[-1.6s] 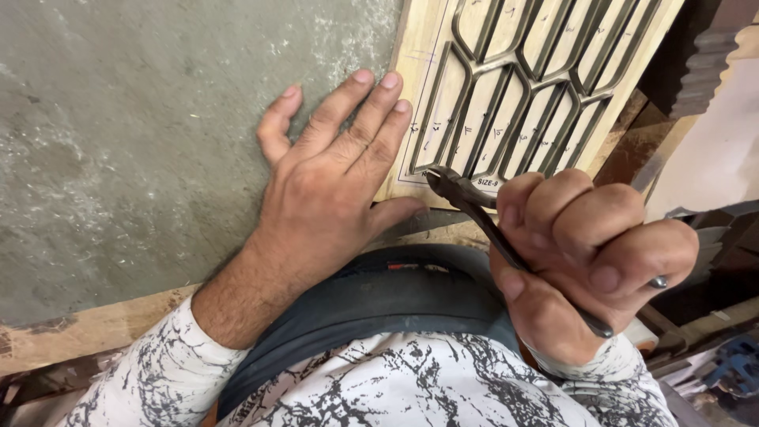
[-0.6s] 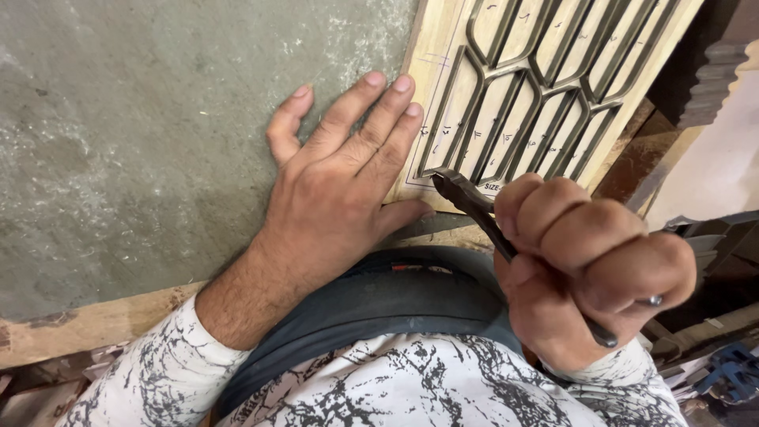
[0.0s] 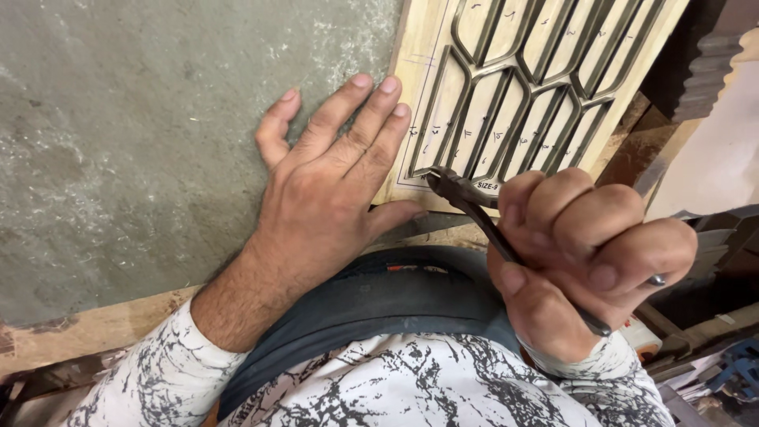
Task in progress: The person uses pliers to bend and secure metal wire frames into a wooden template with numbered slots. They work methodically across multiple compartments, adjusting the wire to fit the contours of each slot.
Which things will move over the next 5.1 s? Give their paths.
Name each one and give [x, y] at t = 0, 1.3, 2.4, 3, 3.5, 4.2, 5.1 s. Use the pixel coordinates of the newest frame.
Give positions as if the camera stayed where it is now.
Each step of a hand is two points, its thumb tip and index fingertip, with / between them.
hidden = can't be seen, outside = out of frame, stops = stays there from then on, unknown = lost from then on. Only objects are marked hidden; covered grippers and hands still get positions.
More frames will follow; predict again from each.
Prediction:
dark metal pliers: [493, 221] [512, 210] [511, 236] [511, 221] [529, 205] [501, 204] [487, 188]
right hand: [520, 269]/[616, 267] [539, 259]/[638, 247] [542, 277]/[626, 291] [555, 231]/[602, 213] [590, 236]/[680, 222] [547, 228]/[635, 211] [530, 180]/[554, 170]

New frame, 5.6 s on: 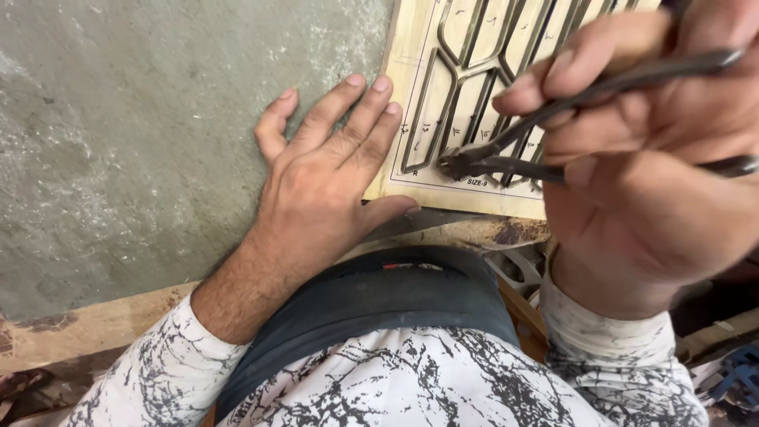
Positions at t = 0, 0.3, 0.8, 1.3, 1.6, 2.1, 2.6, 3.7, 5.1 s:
dark metal pliers: [528, 145] [517, 161] [499, 162] [464, 179] [450, 165] [516, 148] [488, 160] [443, 157] [469, 178]
right hand: [574, 118]/[637, 42] [577, 164]/[652, 115] [557, 162]/[624, 130] [519, 181]/[556, 158] [489, 132]/[474, 140] [570, 127]/[639, 83] [552, 160]/[598, 124] [482, 128]/[431, 121] [526, 140]/[567, 140]

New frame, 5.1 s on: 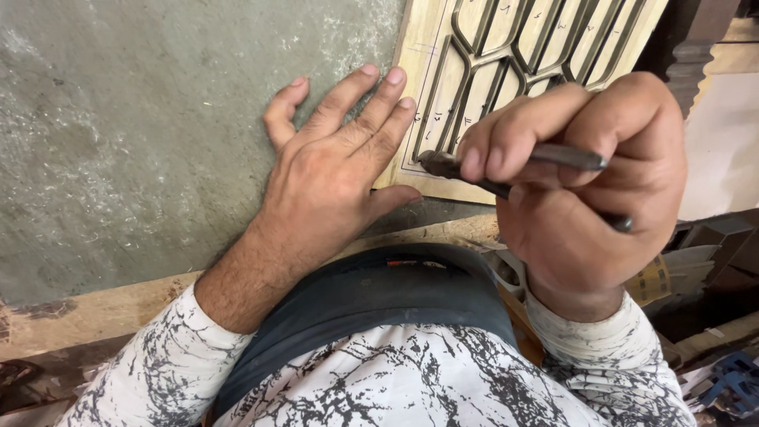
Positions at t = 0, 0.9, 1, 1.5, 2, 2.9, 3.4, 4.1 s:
dark metal pliers: [489, 178] [562, 149] [540, 162] [499, 179] [486, 184] [488, 178] [517, 182] [483, 194]
right hand: [546, 142]/[590, 143] [656, 144]/[724, 122] [626, 152]/[701, 136] [530, 208]/[612, 187] [525, 229]/[642, 145] [528, 202]/[623, 179] [577, 231]/[686, 185] [515, 241]/[584, 259]

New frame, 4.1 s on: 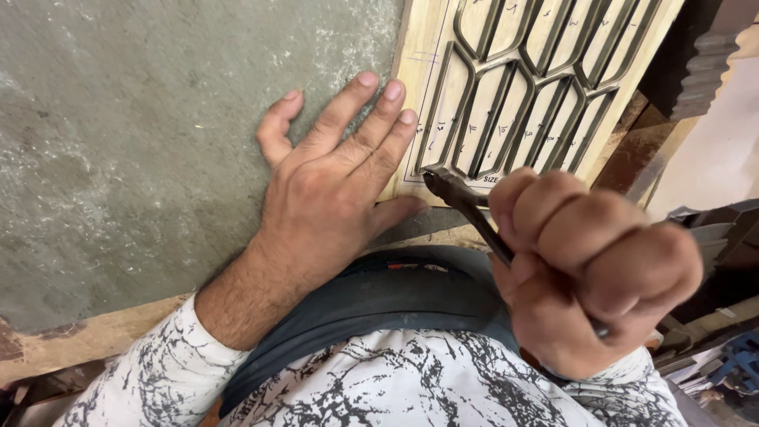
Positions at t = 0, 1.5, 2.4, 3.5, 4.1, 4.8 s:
dark metal pliers: [489, 223] [479, 207] [490, 138] [507, 205] [490, 212] [524, 152]
left hand: [417, 209]/[411, 122] [417, 216]/[408, 124] [416, 217]/[411, 130] [421, 216]/[412, 127] [413, 219]/[413, 127] [413, 225]/[410, 129]
right hand: [521, 269]/[592, 298] [539, 247]/[605, 225] [566, 146]/[625, 121] [568, 249]/[663, 201] [540, 239]/[589, 243] [596, 136]/[652, 68]

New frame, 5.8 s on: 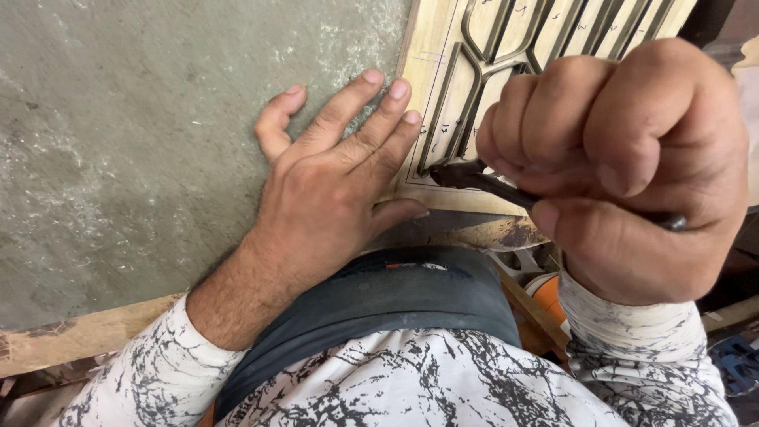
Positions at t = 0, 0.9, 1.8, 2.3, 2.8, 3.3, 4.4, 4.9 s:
dark metal pliers: [504, 184] [553, 213] [510, 216] [502, 214] [480, 222] [478, 227] [536, 205] [503, 186]
wooden template board with metal frames: [531, 66] [531, 66] [531, 66] [531, 66] [506, 85] [477, 81] [356, 12] [353, 2]
left hand: [422, 215]/[416, 123] [420, 214]/[415, 124] [438, 207]/[434, 163] [419, 152]/[405, 113] [386, 179]/[428, 153] [372, 185]/[418, 157] [468, 86]/[424, 72] [421, 206]/[434, 150]
right hand: [565, 202]/[637, 170] [648, 243]/[737, 220] [576, 262]/[643, 277] [580, 283]/[639, 296] [555, 313]/[594, 319] [562, 328]/[601, 342] [652, 247]/[714, 244] [598, 230]/[639, 239]

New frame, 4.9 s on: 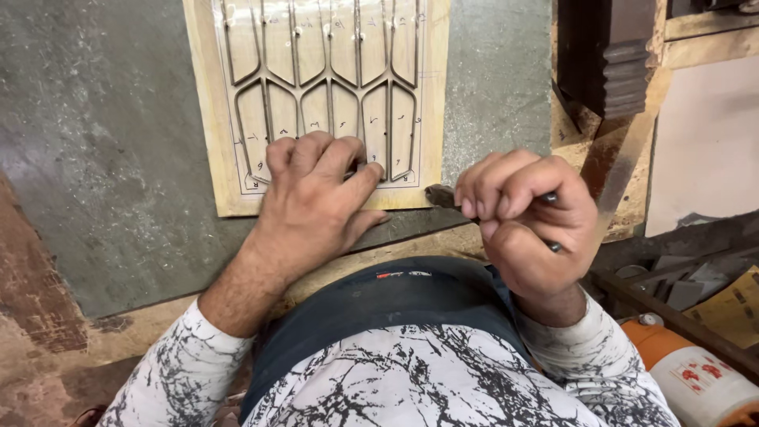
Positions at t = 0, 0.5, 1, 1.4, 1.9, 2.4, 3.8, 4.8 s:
dark metal pliers: [474, 208] [480, 206] [510, 153] [460, 141] [460, 141] [460, 141] [509, 209] [461, 204]
wooden template board with metal frames: [325, 78] [312, 92] [316, 101] stops
left hand: [379, 221]/[377, 172] [385, 204]/[374, 168] [386, 206]/[374, 171] [390, 218]/[377, 182] [401, 232]/[387, 195] [395, 255]/[374, 223] [378, 229]/[377, 178] [380, 220]/[379, 179]
right hand: [496, 216]/[514, 216] [495, 191]/[519, 184] [488, 111]/[527, 68] [468, 231]/[467, 196] [483, 368]/[470, 346] outside/[446, 426] [520, 221]/[532, 209] [448, 183]/[474, 204]

